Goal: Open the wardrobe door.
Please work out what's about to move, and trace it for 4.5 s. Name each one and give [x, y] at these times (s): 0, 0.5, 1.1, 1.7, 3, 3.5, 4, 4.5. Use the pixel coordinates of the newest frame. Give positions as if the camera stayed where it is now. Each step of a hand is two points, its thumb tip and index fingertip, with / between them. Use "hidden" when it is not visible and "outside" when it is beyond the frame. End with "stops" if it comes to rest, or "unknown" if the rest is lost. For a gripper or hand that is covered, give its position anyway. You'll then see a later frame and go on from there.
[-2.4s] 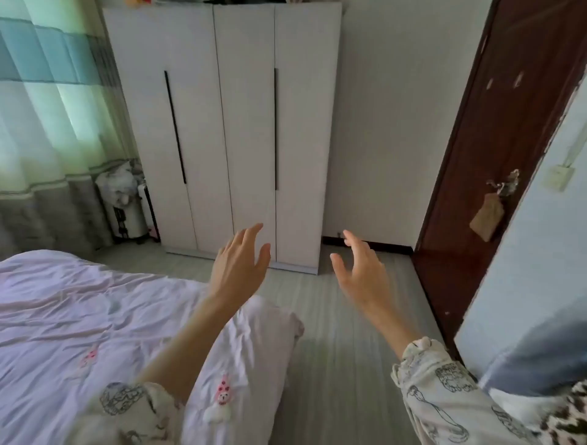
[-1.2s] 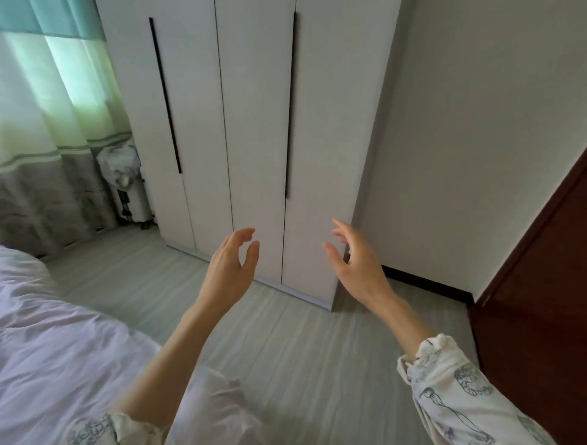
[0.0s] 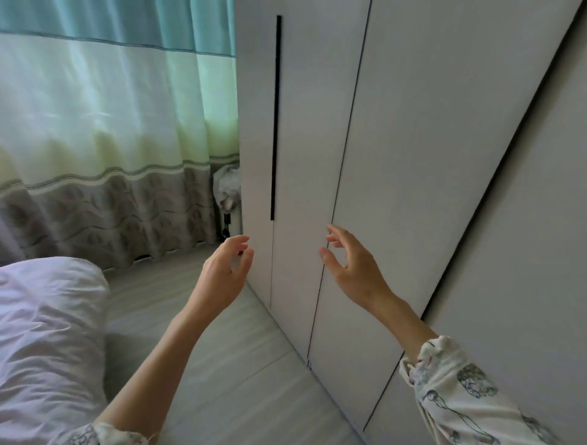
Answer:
wardrobe door with long black handle: [258, 156] [258, 156] [258, 156] [258, 156] [261, 115] [246, 111] [231, 118] [235, 104]
left hand: [249, 250]/[249, 238] [227, 184]/[225, 175] [223, 143]/[227, 139] [261, 108]/[266, 102] [228, 107]/[235, 96] [191, 105]/[196, 94] [154, 100]/[158, 89] [152, 100]/[158, 92]
right hand: [320, 246]/[324, 223] [276, 175]/[277, 161] [263, 135]/[268, 125] [281, 108]/[284, 91] [251, 126]/[258, 120] [199, 121]/[203, 110] [158, 113]/[171, 107] [168, 109]/[179, 106]

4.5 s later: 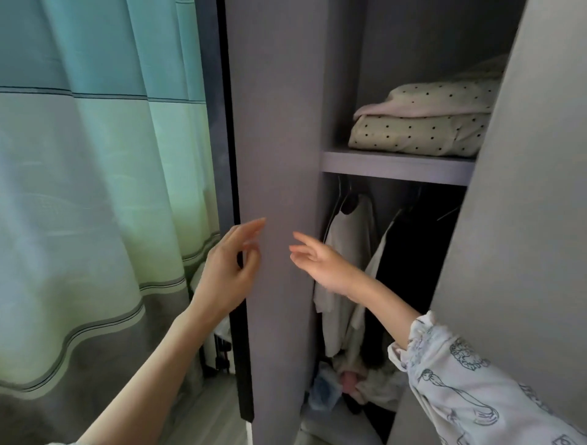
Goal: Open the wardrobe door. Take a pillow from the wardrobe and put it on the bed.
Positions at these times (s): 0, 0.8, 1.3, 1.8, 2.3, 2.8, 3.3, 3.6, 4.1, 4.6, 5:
plain wardrobe door without handle: [527, 239] [527, 239] outside outside outside outside hidden hidden hidden hidden hidden
cream polka-dot pillow with pink underside: [436, 98] [436, 98] [436, 98] [436, 98] [436, 98] [436, 98] [436, 98] [436, 98] [436, 98] [436, 98] [487, 94]
left hand: [253, 245]/[268, 219] [454, 191]/[459, 178] [463, 190]/[483, 163] [485, 208]/[511, 183] [556, 245]/outside outside outside outside [502, 165]/[519, 152] [473, 119]/[479, 101] [482, 104]/[484, 78]
right hand: [290, 252]/[292, 231] [507, 193]/[515, 169] [498, 202]/[508, 168] [508, 231]/[520, 190] outside outside outside outside outside [534, 108]/[539, 92] [500, 103]/[507, 75]

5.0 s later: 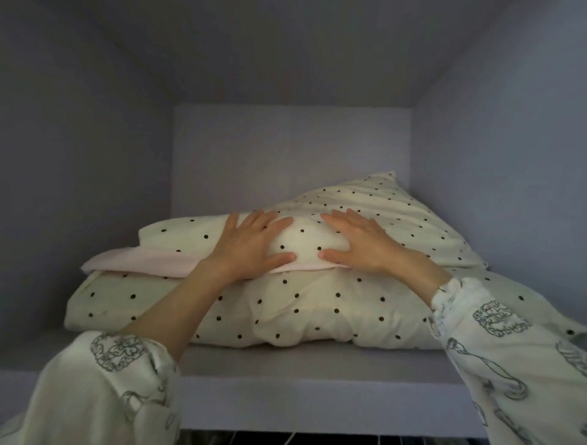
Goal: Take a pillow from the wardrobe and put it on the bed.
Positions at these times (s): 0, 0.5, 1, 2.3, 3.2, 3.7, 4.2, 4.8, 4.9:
cream polka-dot pillow with pink underside: [303, 234] [302, 230] [306, 224] [293, 167] [315, 376] [279, 359] [270, 366] [295, 347] [293, 354]
left hand: [294, 251]/[291, 213] [299, 252]/[289, 206] [286, 226]/[283, 203] [194, 185]/[235, 109] outside/[251, 408] [235, 423]/[254, 321] [248, 322]/[258, 266] [276, 251]/[253, 208] [273, 257]/[246, 217]
right hand: [318, 251]/[320, 211] [313, 235]/[320, 208] [314, 249]/[311, 200] [349, 151]/[331, 115] outside/[319, 393] outside/[280, 407] [319, 373]/[312, 298] [319, 322]/[337, 278] [318, 326]/[335, 279]

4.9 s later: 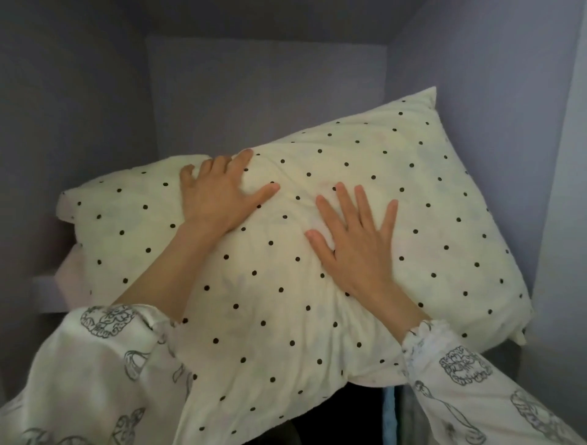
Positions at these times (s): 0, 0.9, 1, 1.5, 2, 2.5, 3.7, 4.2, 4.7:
cream polka-dot pillow with pink underside: [293, 252] [317, 279] [313, 276] [329, 281] [324, 281] [339, 356] hidden hidden hidden
left hand: [275, 183]/[248, 154] [280, 243]/[260, 201] [279, 243]/[257, 202] [279, 248]/[250, 206] [279, 250]/[232, 203] [277, 326]/[205, 260] unknown
right hand: [312, 229]/[323, 199] [319, 232]/[306, 203] [332, 242]/[320, 211] [407, 299]/[435, 262] [397, 292]/[428, 283] [422, 330]/[455, 292] unknown

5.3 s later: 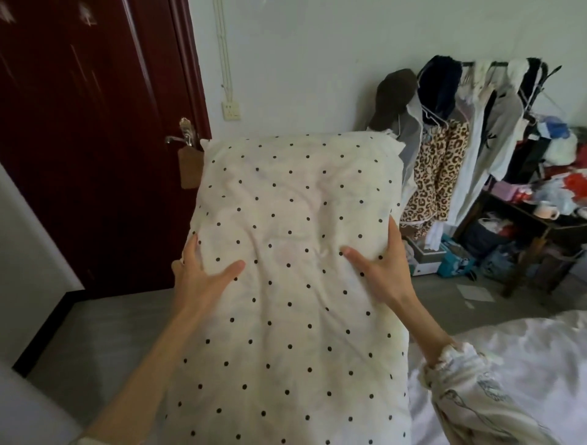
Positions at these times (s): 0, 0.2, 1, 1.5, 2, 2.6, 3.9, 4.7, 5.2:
cream polka-dot pillow with pink underside: [292, 280] [286, 228] [343, 178] [424, 183] [511, 181] outside outside outside outside
left hand: [242, 260]/[196, 230] [245, 214]/[208, 192] [325, 169]/[318, 154] [410, 169]/[408, 156] [496, 167]/[495, 155] [579, 166]/[581, 156] outside outside outside
right hand: [342, 246]/[378, 209] [327, 202]/[360, 175] [369, 169]/[407, 163] [459, 181]/[505, 180] [552, 178]/outside outside outside outside outside

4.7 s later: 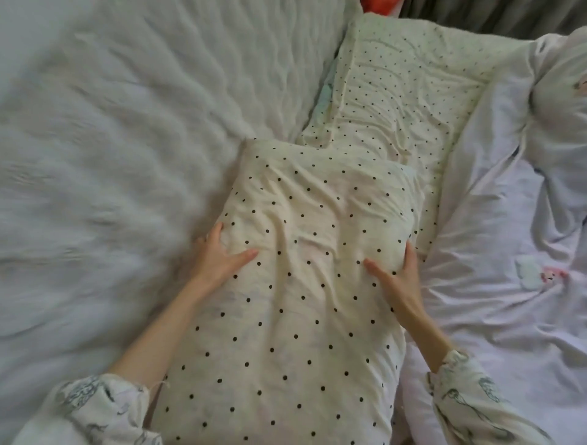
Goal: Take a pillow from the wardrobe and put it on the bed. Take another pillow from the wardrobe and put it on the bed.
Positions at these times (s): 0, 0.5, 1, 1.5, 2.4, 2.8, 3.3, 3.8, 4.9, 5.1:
cream polka-dot pillow with pink underside: [301, 284] [303, 269] [293, 259] [289, 259] [286, 272] [276, 291] [276, 291] hidden hidden hidden
left hand: [258, 250]/[223, 219] [263, 246]/[242, 231] [259, 229]/[243, 221] [240, 226]/[221, 216] [242, 274]/[231, 250] [282, 315]/[270, 290] outside/[484, 427] unknown
right hand: [363, 260]/[400, 235] [355, 267]/[381, 252] [347, 252]/[370, 244] [347, 250]/[366, 246] [320, 294]/[357, 284] [354, 326]/[370, 316] outside unknown

